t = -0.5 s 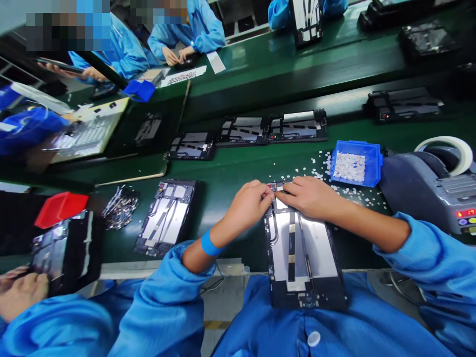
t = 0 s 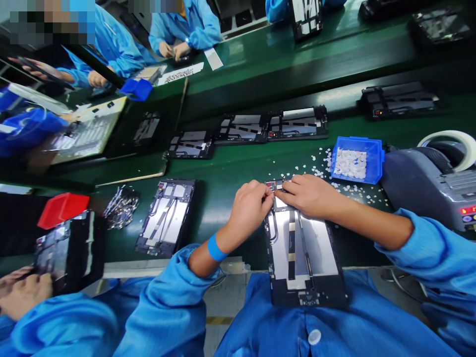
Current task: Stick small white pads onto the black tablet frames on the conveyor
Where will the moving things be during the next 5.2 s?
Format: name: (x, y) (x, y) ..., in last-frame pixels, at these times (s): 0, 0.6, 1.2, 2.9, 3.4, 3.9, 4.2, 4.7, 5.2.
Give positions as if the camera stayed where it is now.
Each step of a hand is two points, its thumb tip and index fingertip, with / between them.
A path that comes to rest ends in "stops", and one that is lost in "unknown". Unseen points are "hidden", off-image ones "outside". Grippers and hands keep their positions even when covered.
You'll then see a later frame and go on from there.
black tablet frame with silver panels: (303, 243) (303, 243) (303, 243) (143, 220) (147, 221) stops
black tablet frame with silver panels: (297, 123) (297, 123) (297, 123) (298, 118) (306, 121) (303, 225) (301, 223) (294, 237) (293, 238)
black tablet frame with silver panels: (398, 100) (398, 100) (398, 100) (398, 100) (398, 100) (398, 100) (398, 100) (398, 100) (300, 108)
left hand: (270, 194)/(269, 200) (268, 194)/(268, 197) (269, 195)/(268, 193) (128, 216)/(129, 208) (157, 206)/(155, 193) (271, 222)/(262, 194) (271, 223)/(262, 199) (268, 236)/(258, 210) (225, 208)/(228, 195)
right hand: (287, 197)/(278, 193) (287, 198)/(279, 194) (289, 197)/(278, 194) (325, 96)/(325, 106) (330, 137)/(328, 125) (339, 341)/(322, 322) (342, 229)/(329, 203) (335, 146)/(337, 129) (329, 89)/(330, 93)

